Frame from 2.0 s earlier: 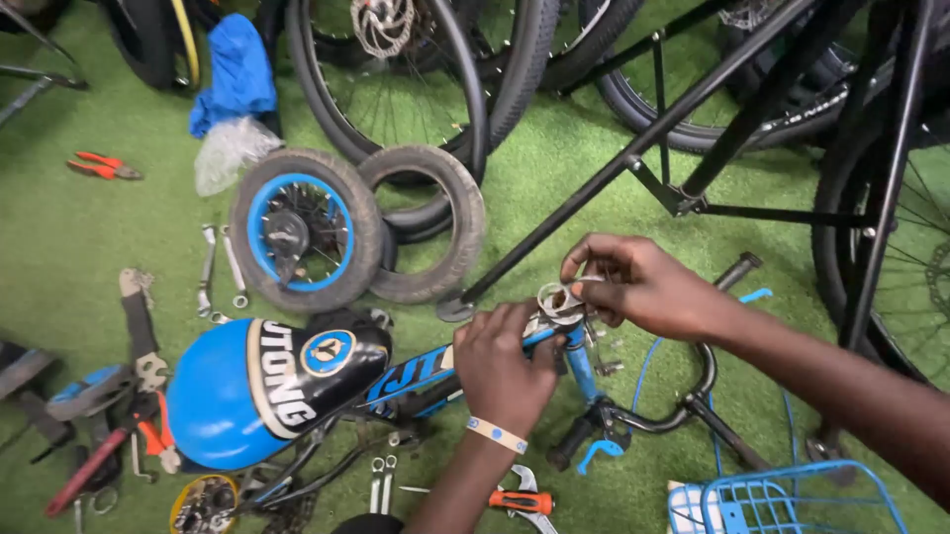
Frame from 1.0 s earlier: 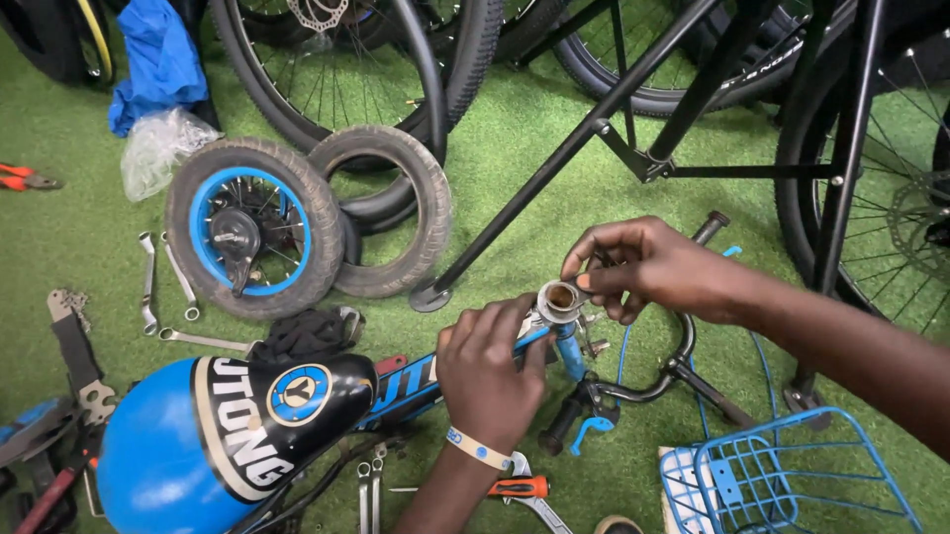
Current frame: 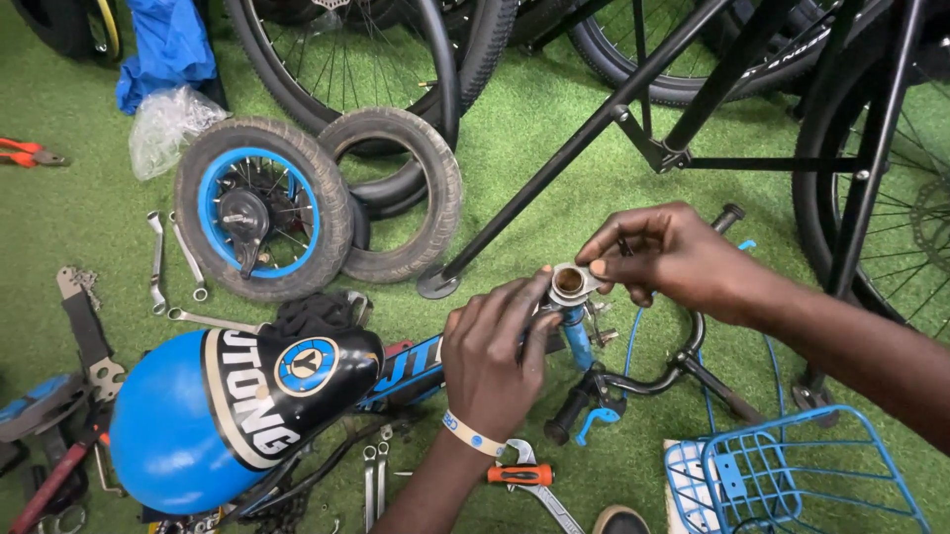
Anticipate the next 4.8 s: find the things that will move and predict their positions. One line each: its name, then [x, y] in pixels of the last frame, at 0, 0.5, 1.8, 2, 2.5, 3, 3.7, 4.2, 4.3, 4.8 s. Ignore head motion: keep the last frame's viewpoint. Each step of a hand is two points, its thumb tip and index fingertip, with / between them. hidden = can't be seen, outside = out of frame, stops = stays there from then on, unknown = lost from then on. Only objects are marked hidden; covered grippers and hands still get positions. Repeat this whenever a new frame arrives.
blue and black child's bicycle frame with saddle: [371, 378] [366, 373] [391, 308] [390, 306] [398, 308] [372, 322] [371, 328] stops
metal headset lock nut: hidden hidden hidden hidden hidden hidden hidden hidden [726, 199] [563, 259]
left hand: [559, 311]/[547, 269] [551, 306]/[544, 269] [444, 333]/[459, 276] [429, 351]/[434, 284] [404, 390]/[411, 338] [545, 282]/[547, 244] [554, 265]/[551, 239] [547, 271]/[552, 245] [546, 273]/[554, 248] [554, 272]/[529, 238]
right hand: [599, 272]/[581, 258] [586, 276]/[567, 253] [576, 267]/[553, 238] [576, 264]/[559, 238] [560, 254]/[561, 235] [578, 283]/[561, 195] [594, 369]/[611, 356] [660, 267]/[648, 256] [701, 216]/[687, 195] [567, 274]/[549, 264]

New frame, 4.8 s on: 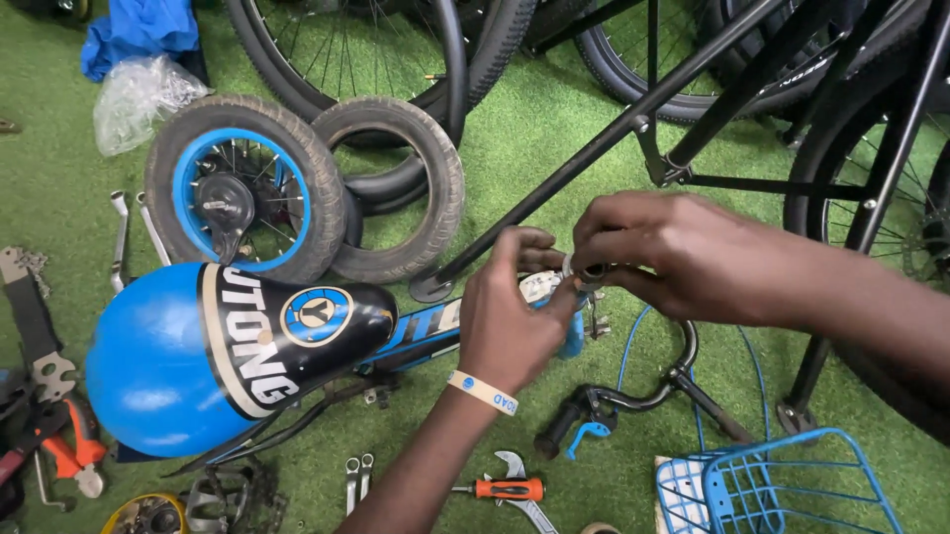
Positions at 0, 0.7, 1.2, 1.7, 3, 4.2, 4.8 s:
left hand: [576, 282]/[550, 245] [565, 281]/[566, 257] [568, 280]/[568, 259] [569, 281]/[567, 256] [568, 282]/[542, 243] [567, 289]/[546, 250] [569, 282]/[546, 252]
right hand: [595, 286]/[575, 274] [585, 284]/[579, 261] [627, 252]/[572, 274] [574, 285]/[573, 266] [574, 279]/[603, 270] [627, 257]/[581, 279] [624, 239]/[564, 231]

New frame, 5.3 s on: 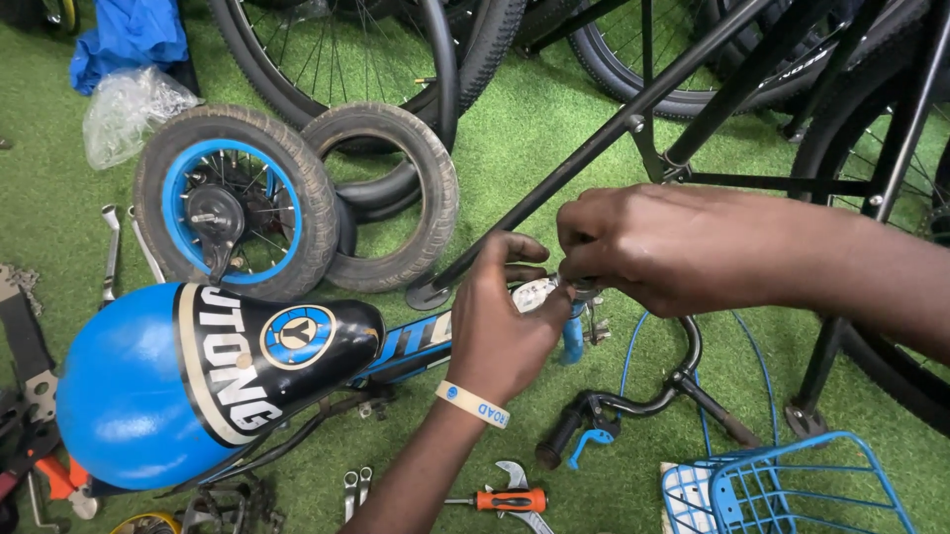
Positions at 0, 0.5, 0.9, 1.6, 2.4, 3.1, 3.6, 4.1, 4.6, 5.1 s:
right hand: [608, 272]/[586, 288] [566, 296]/[604, 272] [583, 287]/[610, 274] [574, 287]/[591, 268] [644, 243]/[580, 276] [619, 265]/[587, 282] [592, 280]/[599, 277] [565, 295]/[595, 259] [591, 274]/[603, 277] [611, 272]/[588, 278]

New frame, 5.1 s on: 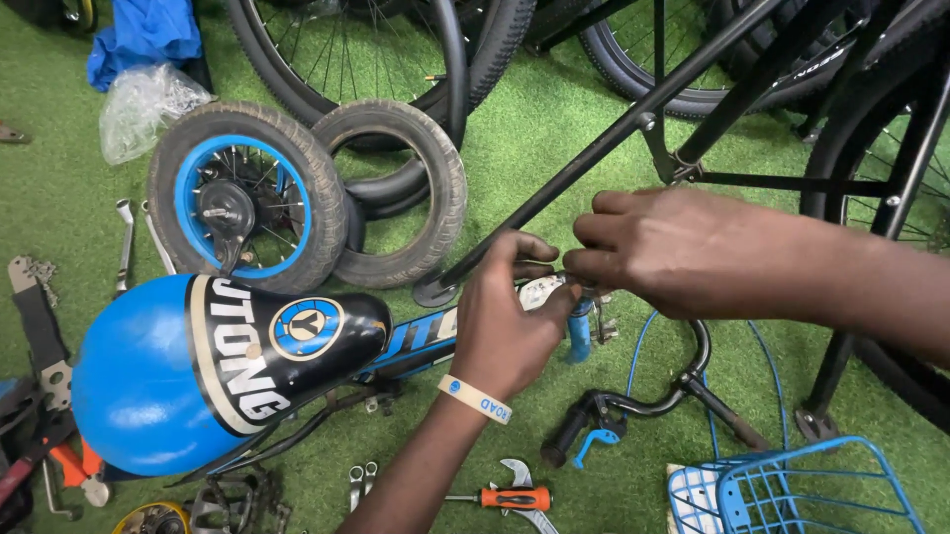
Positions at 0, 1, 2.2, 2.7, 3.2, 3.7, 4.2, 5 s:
metal headset lock nut: [588, 273] [590, 274] [611, 235] [610, 243] [598, 264] [597, 277] [594, 283] [592, 270]
left hand: [573, 289]/[549, 257] [577, 289]/[550, 264] [548, 321]/[582, 284] [548, 317]/[585, 284] [544, 338]/[584, 280] stops
right hand: [621, 270]/[597, 275] [586, 319]/[573, 268] [641, 232]/[586, 221] [638, 254]/[585, 229] [612, 270]/[587, 258] [610, 277]/[581, 269] [629, 273]/[578, 277] [596, 285]/[611, 271]

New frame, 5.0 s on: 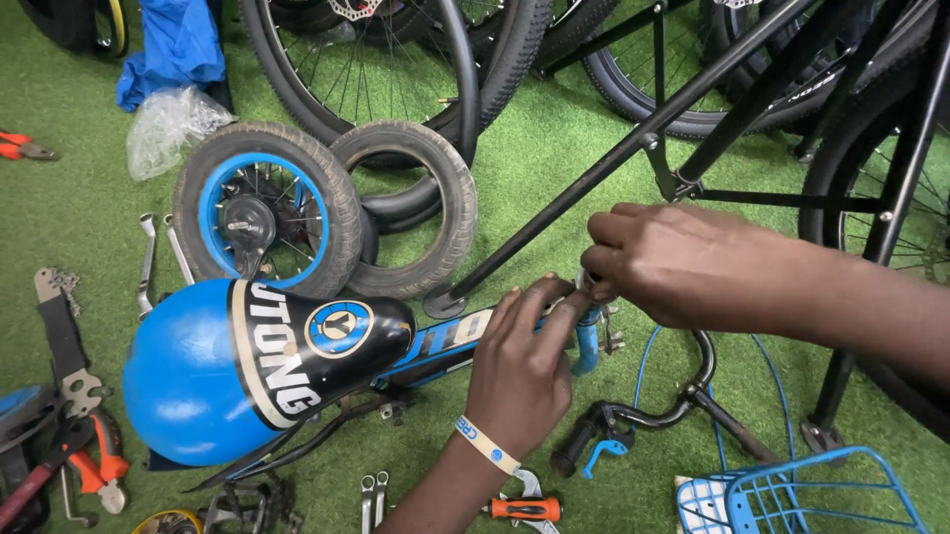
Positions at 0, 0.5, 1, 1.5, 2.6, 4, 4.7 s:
left hand: [545, 349]/[585, 292] [543, 352]/[583, 299] [541, 352]/[584, 293] [539, 356]/[584, 294] [562, 376]/[601, 293] [555, 377]/[601, 301] [550, 377]/[597, 304]
right hand: [598, 294]/[612, 281] [595, 310]/[636, 271] [616, 283]/[608, 278] [628, 270]/[622, 279] [636, 270]/[596, 255] [598, 293]/[616, 282] [599, 296]/[619, 282]

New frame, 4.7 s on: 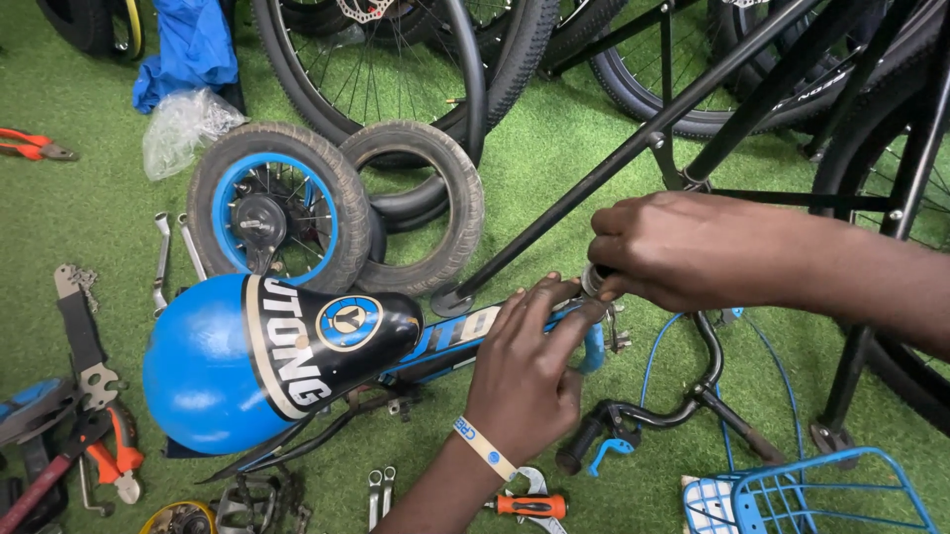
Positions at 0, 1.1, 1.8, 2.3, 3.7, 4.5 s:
right hand: [604, 292]/[624, 278] [650, 245]/[595, 246] [637, 267]/[617, 290] [600, 282]/[597, 264] [661, 269]/[610, 293] [604, 288]/[629, 288]

